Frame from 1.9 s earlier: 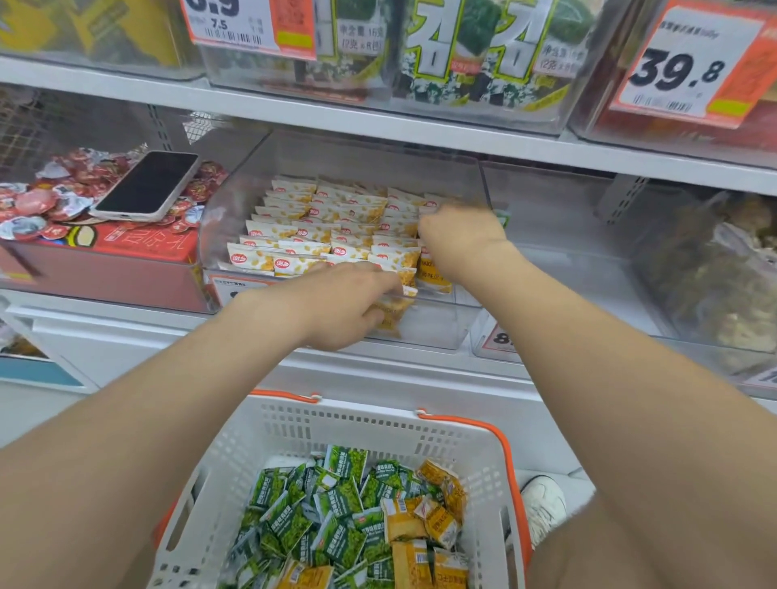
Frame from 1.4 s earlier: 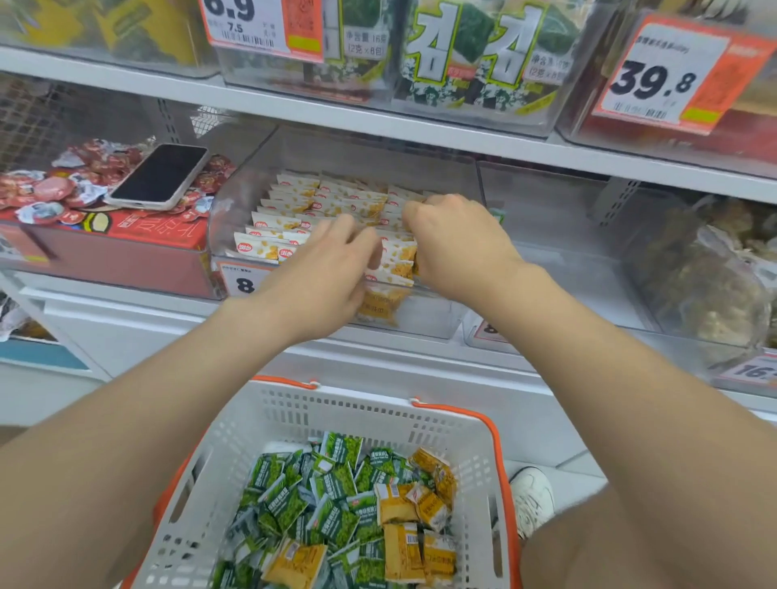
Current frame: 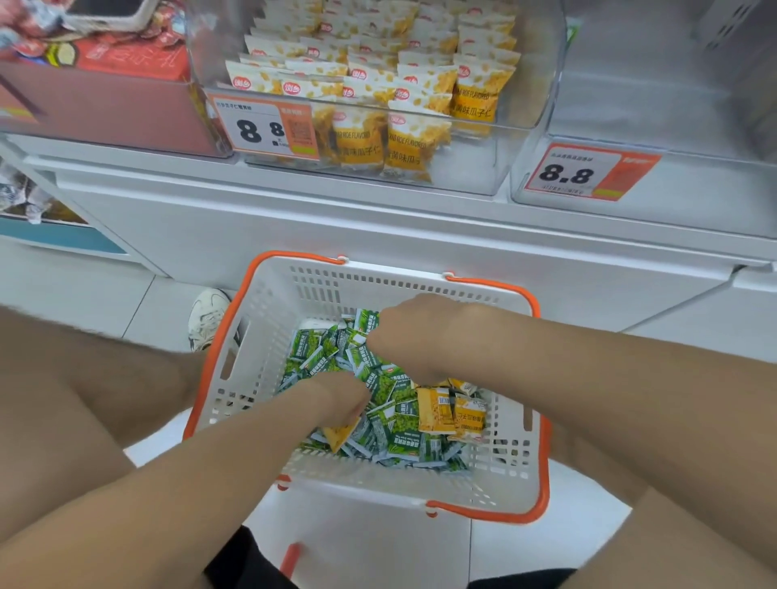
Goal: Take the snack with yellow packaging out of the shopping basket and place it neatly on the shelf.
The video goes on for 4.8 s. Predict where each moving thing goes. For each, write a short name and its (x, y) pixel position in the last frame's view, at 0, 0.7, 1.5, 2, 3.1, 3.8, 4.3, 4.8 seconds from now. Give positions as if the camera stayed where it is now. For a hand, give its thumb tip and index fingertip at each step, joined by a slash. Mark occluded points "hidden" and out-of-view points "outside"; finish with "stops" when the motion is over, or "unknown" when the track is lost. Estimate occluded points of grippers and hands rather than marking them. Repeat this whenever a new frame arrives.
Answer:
yellow snack packet: (341, 431) (403, 246) (505, 13) (473, 99) (483, 103) stops
left hand: (343, 411)/(344, 414) (408, 225)/(417, 246) (418, 106)/(410, 49) (426, 120)/(432, 85) (452, 76)/(441, 85) (409, 389)/(440, 373) (401, 377)/(439, 367) (400, 384)/(434, 378)
right hand: (414, 340)/(407, 348) (429, 243)/(421, 231) (502, 30)/(514, 18) (503, 69)/(491, 60) (468, 178)/(468, 177) (506, 338)/(493, 343) (508, 350)/(494, 348) (506, 349)/(494, 346)

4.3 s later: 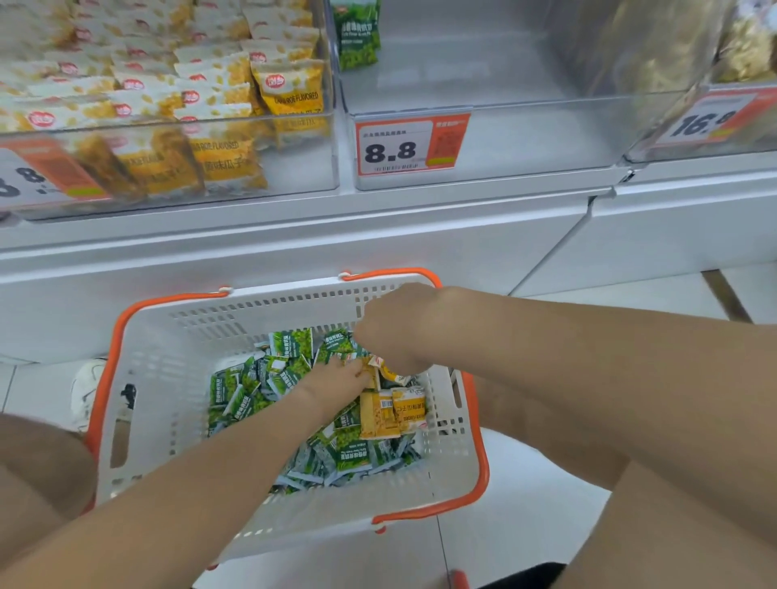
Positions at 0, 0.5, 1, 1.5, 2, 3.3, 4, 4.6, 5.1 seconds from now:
yellow snack packet: (368, 372) (354, 366) (357, 299) (270, 102) outside (288, 89) stops
yellow snack packet: (379, 414) (379, 414) (379, 414) (379, 414) (379, 414) (379, 414) (379, 414) (398, 397) (356, 271)
left hand: (323, 393)/(361, 369) (324, 400)/(359, 382) (369, 305)/(365, 288) (272, 171)/(259, 137) (223, 99)/(198, 48) (265, 221)/(265, 226) (363, 402)/(360, 402) (390, 410)/(383, 398) (354, 249)/(359, 249)
right hand: (397, 343)/(385, 346) (394, 344)/(382, 345) (361, 288)/(386, 273) (259, 98)/(266, 77) outside (296, 170)/(296, 166) (382, 307)/(369, 302) (366, 295)/(373, 288) (338, 249)/(373, 217)

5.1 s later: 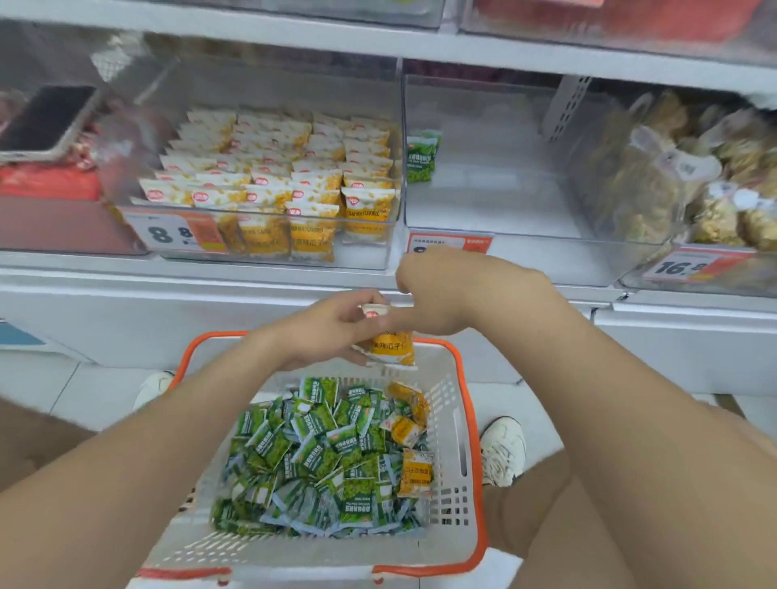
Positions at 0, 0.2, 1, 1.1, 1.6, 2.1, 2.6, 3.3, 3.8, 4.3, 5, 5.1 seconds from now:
yellow snack packet: (388, 335) (372, 284) (350, 200) (348, 209) (363, 219) stops
yellow snack packet: (403, 393) (403, 393) (403, 393) (403, 393) (403, 393) (403, 393) (412, 395) (375, 355) (351, 246) (372, 185) (361, 234) (363, 233)
left hand: (392, 319)/(395, 319) (370, 284)/(369, 267) (297, 210)/(314, 209) (295, 210)/(316, 212) (312, 210)/(323, 200) (381, 362)/(384, 365) (382, 394)/(390, 387) (370, 334)/(362, 349) (331, 213)/(336, 223) (302, 146)/(323, 164) (300, 202)/(314, 215) (300, 203)/(315, 215)
right hand: (382, 318)/(411, 298) (384, 282)/(408, 278) (366, 196)/(369, 195) (374, 197)/(366, 194) (372, 174)/(367, 168) (432, 372)/(435, 373) (443, 377)/(441, 374) (380, 356)/(387, 337) (352, 266)/(357, 220) (362, 183)/(368, 169) (363, 205)/(362, 207) (365, 210)/(375, 203)

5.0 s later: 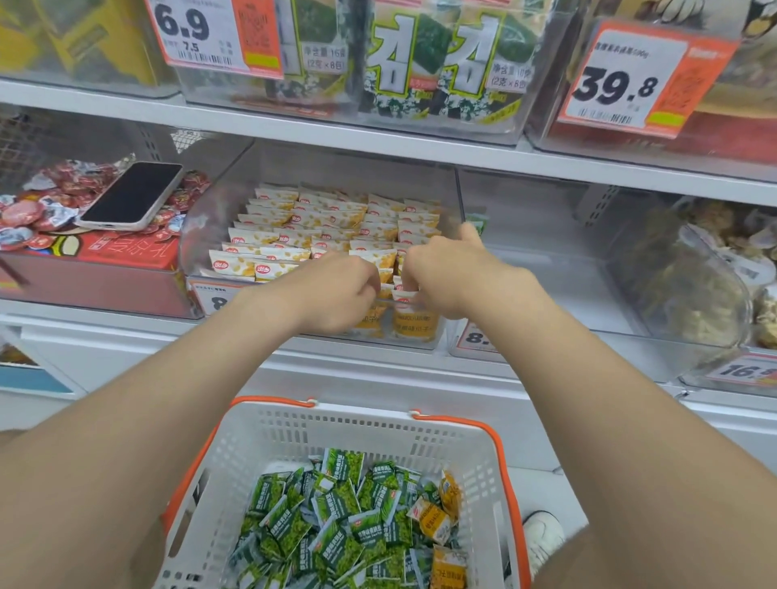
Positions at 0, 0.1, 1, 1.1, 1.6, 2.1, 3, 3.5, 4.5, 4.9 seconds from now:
yellow snack packet: (431, 520) (431, 520) (431, 520) (431, 520) (435, 519) (424, 512) (407, 350) (405, 252) (364, 293) (360, 302)
left hand: (363, 284)/(371, 294) (362, 284)/(372, 294) (442, 453)/(444, 456) (441, 479)/(434, 489) (420, 531)/(421, 527) (410, 485)/(410, 480) (402, 305)/(398, 296) (361, 293)/(355, 274) (341, 283)/(353, 273) (327, 271)/(344, 270)
right hand: (420, 288)/(421, 291) (422, 293)/(436, 289) (484, 507)/(495, 516) (492, 525)/(491, 530) (493, 516)/(499, 517) (482, 482)/(484, 492) (398, 364)/(424, 351) (402, 261)/(410, 257) (366, 277)/(360, 273) (359, 295)/(358, 287)

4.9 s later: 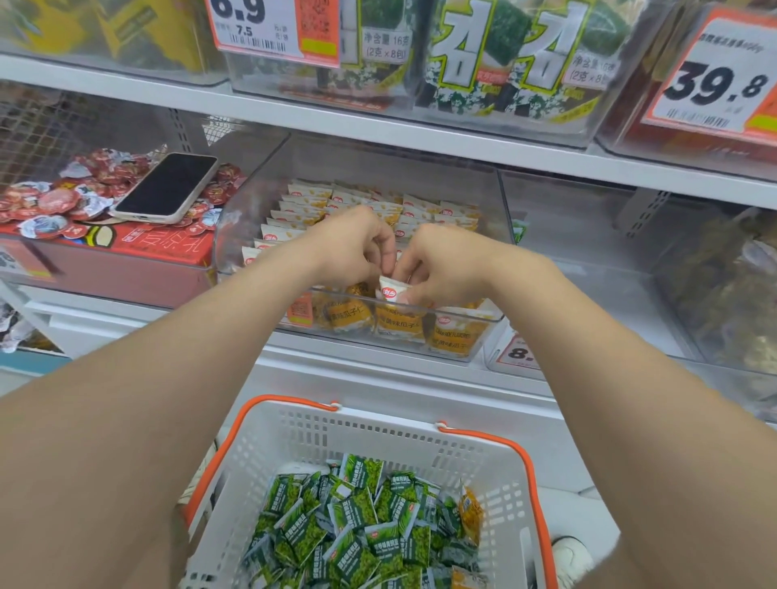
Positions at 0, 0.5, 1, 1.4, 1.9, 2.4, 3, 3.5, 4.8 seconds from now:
yellow snack packet: (399, 310) (393, 313) (393, 316) (394, 321) (396, 328) stops
yellow snack packet: (467, 579) (467, 579) (467, 579) (467, 579) (467, 579) (438, 552) (383, 370) (406, 277) (348, 299)
left hand: (363, 273)/(381, 274) (366, 273)/(382, 270) (370, 262)/(384, 262) (433, 332)/(438, 334) unknown
right hand: (397, 301)/(396, 293) (390, 319)/(392, 300) (395, 300)/(393, 293) (460, 429)/(464, 440) unknown

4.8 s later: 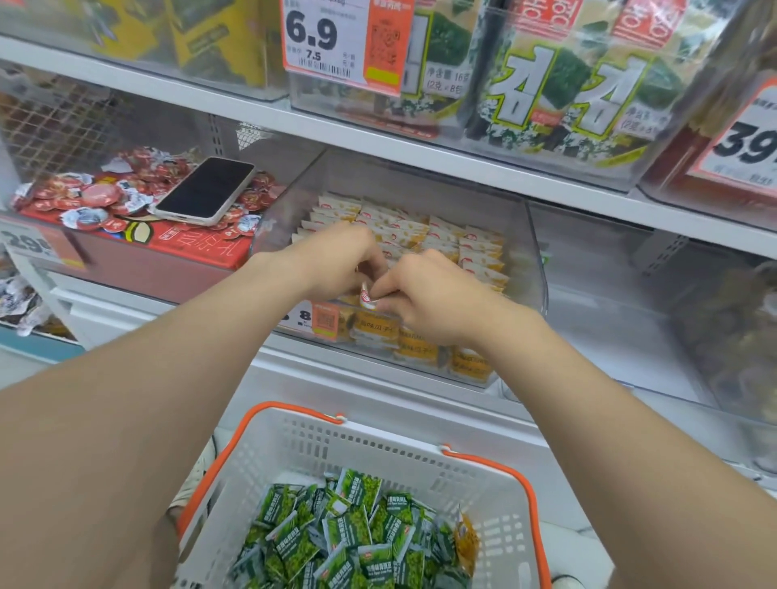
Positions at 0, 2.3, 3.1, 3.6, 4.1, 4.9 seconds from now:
yellow snack packet: (375, 316) (380, 331) stops
yellow snack packet: (466, 543) (451, 544) (440, 329) (434, 306) (401, 258) (355, 271)
left hand: (359, 285)/(377, 295) (394, 462)/(395, 476) (460, 329)/(435, 303) (427, 319)/(405, 283) (335, 295)/(332, 289) (310, 282)/(328, 298)
right hand: (377, 302)/(382, 318) (479, 522)/(469, 530) (470, 286)/(477, 331) (438, 285)/(436, 293) (407, 263)/(407, 235) (358, 271)/(346, 263)

